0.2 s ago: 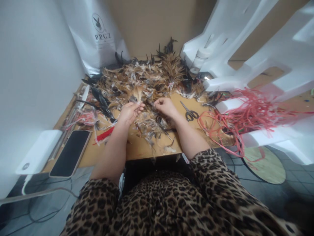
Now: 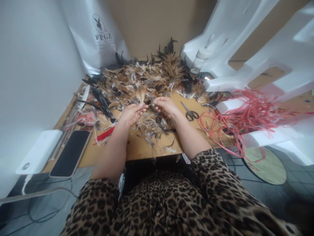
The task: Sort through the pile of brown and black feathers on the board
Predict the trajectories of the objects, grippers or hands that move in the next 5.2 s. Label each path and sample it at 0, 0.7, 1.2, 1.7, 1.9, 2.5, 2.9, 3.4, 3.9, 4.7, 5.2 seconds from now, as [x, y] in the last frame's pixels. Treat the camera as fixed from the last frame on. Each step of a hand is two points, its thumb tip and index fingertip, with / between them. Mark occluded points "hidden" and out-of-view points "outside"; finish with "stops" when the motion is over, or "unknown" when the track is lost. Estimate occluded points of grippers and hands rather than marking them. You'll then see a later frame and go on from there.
bunch of brown feathers: [141, 96] [143, 97] [145, 99] [143, 99] [139, 97] [136, 95] [135, 94] [138, 95] [143, 97] stops
right hand: [153, 102]/[155, 102] [150, 103]/[150, 103] [149, 104]/[151, 106] [152, 99]/[153, 102] [155, 98]/[157, 99] [151, 109]/[153, 111] [153, 111]/[152, 112] [155, 106]/[155, 107] [152, 102]/[153, 103] [148, 103]/[150, 106] [149, 102]/[152, 105]

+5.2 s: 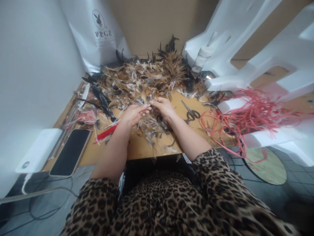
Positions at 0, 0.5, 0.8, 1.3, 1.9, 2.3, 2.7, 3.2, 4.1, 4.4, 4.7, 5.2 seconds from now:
brown feather: hidden hidden hidden hidden hidden hidden hidden [156, 104] [156, 98] [155, 97] hidden hidden
left hand: [148, 106]/[149, 107] [145, 104]/[145, 105] [143, 102]/[143, 102] [146, 105]/[147, 106] [145, 103]/[145, 105] [145, 103]/[145, 104] [145, 103]/[145, 105] [145, 103]/[146, 105] [147, 104]/[147, 105] [147, 105]/[148, 105] [145, 103]/[147, 104] [145, 103]/[146, 104]
right hand: [150, 101]/[153, 104] [154, 97]/[155, 100] [158, 94]/[160, 98] [158, 94]/[158, 96] [156, 98]/[158, 104] [159, 104]/[157, 105] [158, 107]/[157, 107] [159, 105]/[158, 106] [158, 98]/[158, 98] [158, 96]/[159, 96] [160, 97]/[161, 93] [155, 103]/[156, 104]

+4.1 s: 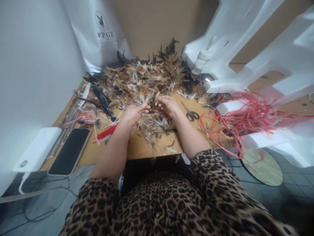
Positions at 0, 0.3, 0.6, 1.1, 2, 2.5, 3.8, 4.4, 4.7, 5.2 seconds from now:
dark feather: hidden hidden hidden hidden hidden hidden hidden hidden [148, 107] [154, 100]
left hand: [148, 104]/[148, 106] [147, 105]/[148, 106] [146, 104]/[147, 105] [145, 104]/[146, 104] [148, 104]/[148, 105] [148, 105]/[148, 106] [144, 102]/[144, 103] [142, 101]/[142, 102] [143, 101]/[143, 102] [147, 105]/[148, 105]
right hand: [158, 98]/[158, 99] [159, 97]/[160, 97] [160, 98]/[162, 94] [155, 104]/[156, 104] [153, 101]/[154, 101] [149, 103]/[151, 103] [172, 98]/[170, 103] [152, 111]/[151, 110] [150, 110]/[150, 112] [156, 97]/[159, 98]

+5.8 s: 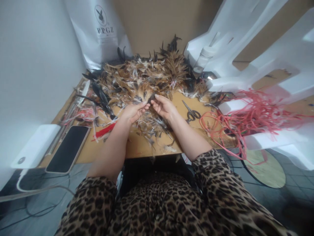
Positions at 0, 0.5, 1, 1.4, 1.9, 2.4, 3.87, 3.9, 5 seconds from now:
bunch of brown feathers: [144, 94] [145, 94] [145, 95] [145, 95] [147, 96] [148, 98] [153, 98] [153, 98] [147, 100]
left hand: [147, 103]/[147, 103] [147, 103]/[148, 103] [148, 104]/[148, 104] [149, 104]/[148, 104] [149, 104]/[148, 105] [151, 110]/[151, 111] [151, 109]/[151, 112] [150, 110]/[151, 112] [149, 105]/[148, 109]
right hand: [155, 96]/[156, 97] [149, 100]/[152, 102] [150, 98]/[153, 101] [150, 100]/[153, 102] [148, 102]/[152, 104] [148, 106]/[156, 108] [148, 104]/[152, 107] [148, 104]/[152, 107] [152, 97]/[154, 98]

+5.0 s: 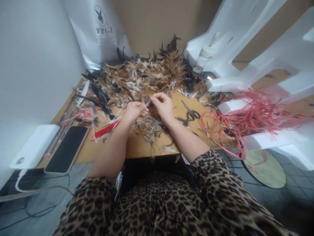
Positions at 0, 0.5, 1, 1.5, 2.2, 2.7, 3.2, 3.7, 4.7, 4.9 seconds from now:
bunch of brown feathers: [147, 100] [142, 93] [145, 90] [147, 94] [150, 94] [149, 94] [145, 93] [136, 90] [133, 90] [133, 89]
left hand: [148, 105]/[147, 109] [145, 102]/[145, 103] [149, 102]/[149, 103] [149, 103]/[149, 105] [151, 105]/[150, 107] [150, 105]/[150, 109] [147, 103]/[147, 104] [141, 98]/[141, 99] [138, 96]/[139, 97] [138, 96]/[139, 97]
right hand: [151, 97]/[153, 98] [153, 95]/[155, 97] [150, 97]/[152, 103] [149, 98]/[153, 103] [149, 101]/[150, 102] [148, 101]/[150, 101] [147, 106]/[147, 103] [147, 105]/[148, 103] [140, 117]/[141, 116] [140, 120]/[140, 117]

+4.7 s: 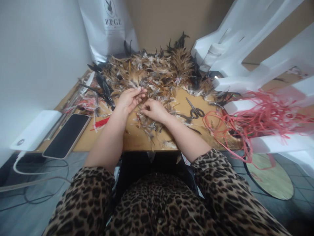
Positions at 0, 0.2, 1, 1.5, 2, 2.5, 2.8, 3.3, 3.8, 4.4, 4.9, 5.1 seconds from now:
bunch of brown feathers: [137, 81] [137, 81] [142, 84] [145, 86] [151, 92] [152, 98] [161, 108] [165, 100] [147, 88] [164, 105] [149, 89] [152, 94]
thin white string: [140, 115] [139, 114] [150, 100] [152, 96] [152, 98] [148, 103] [154, 107] [158, 103] [147, 97] [157, 102] [149, 96] [149, 99]
left hand: [142, 88]/[143, 89] [142, 88]/[143, 89] [146, 93]/[146, 94] [146, 96]/[147, 96] [153, 101]/[151, 104] [150, 106]/[149, 109] [157, 113]/[153, 116] [159, 104]/[157, 108] [148, 94]/[147, 98] [157, 107]/[156, 110] [150, 95]/[149, 99] [150, 101]/[150, 105]
right hand: [143, 110]/[143, 110] [142, 113]/[142, 111] [152, 93]/[155, 95] [156, 96]/[156, 97] [158, 92]/[157, 94] [152, 102]/[150, 103] [154, 103]/[154, 104] [157, 95]/[157, 97] [150, 100]/[149, 102] [157, 99]/[159, 100] [151, 97]/[153, 99] [150, 101]/[150, 104]

